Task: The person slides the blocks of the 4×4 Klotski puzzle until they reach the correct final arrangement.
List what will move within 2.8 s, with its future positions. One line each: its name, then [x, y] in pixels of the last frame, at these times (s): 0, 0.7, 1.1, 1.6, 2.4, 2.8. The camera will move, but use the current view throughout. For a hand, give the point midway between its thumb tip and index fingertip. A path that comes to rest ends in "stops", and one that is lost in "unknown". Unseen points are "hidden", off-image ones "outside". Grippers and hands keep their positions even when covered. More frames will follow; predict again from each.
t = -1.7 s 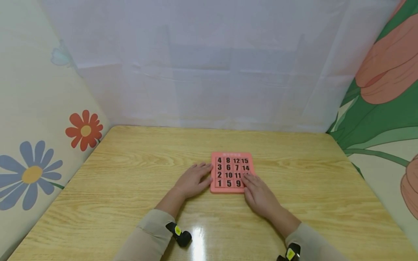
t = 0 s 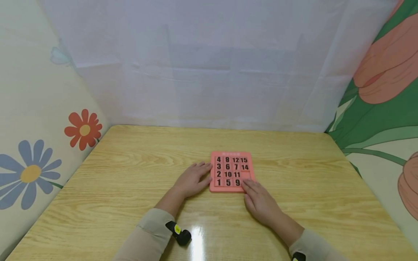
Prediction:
right hand: [230, 188] [227, 171] [227, 172] [227, 176] [228, 179] [229, 174]

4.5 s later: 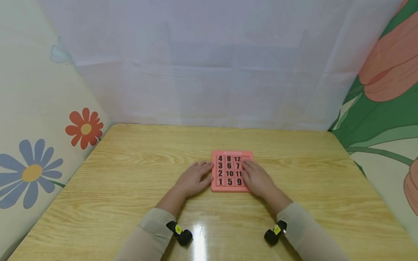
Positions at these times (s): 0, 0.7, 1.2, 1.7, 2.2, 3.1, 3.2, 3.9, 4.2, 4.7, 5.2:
right hand: [229, 166] [229, 169] [228, 166] [219, 162] [220, 162] [226, 162] [227, 162] [221, 161] [212, 161] stops

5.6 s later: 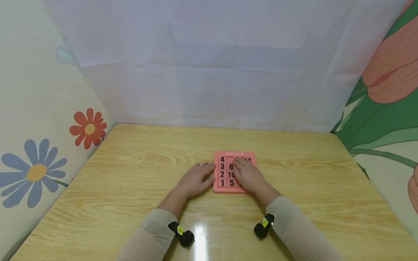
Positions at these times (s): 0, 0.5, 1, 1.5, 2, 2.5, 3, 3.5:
pink number 4 tile: [222, 159] [222, 159] [222, 159] [222, 159] [226, 159] [230, 159] stops
right hand: [219, 163] [221, 163] [214, 162] [206, 162] [208, 162] [212, 162] stops

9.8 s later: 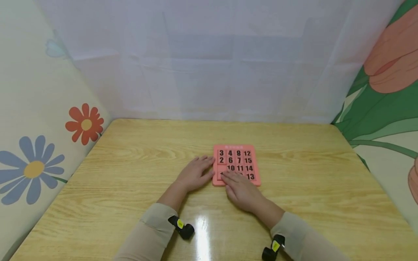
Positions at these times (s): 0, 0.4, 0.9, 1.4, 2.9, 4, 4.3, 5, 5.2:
pink number 5 tile: hidden hidden hidden hidden [231, 176] [222, 177] stops

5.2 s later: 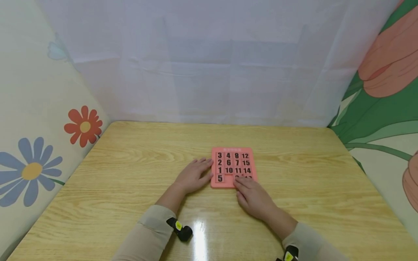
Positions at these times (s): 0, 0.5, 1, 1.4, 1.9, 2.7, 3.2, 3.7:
pink number 13 tile: [248, 178] [248, 178] [248, 178] [248, 178] [248, 179] [243, 179] [239, 179] [239, 179]
right hand: [222, 186] [215, 186] [212, 186] [218, 185] [233, 184] [228, 184] [223, 185] [225, 181]

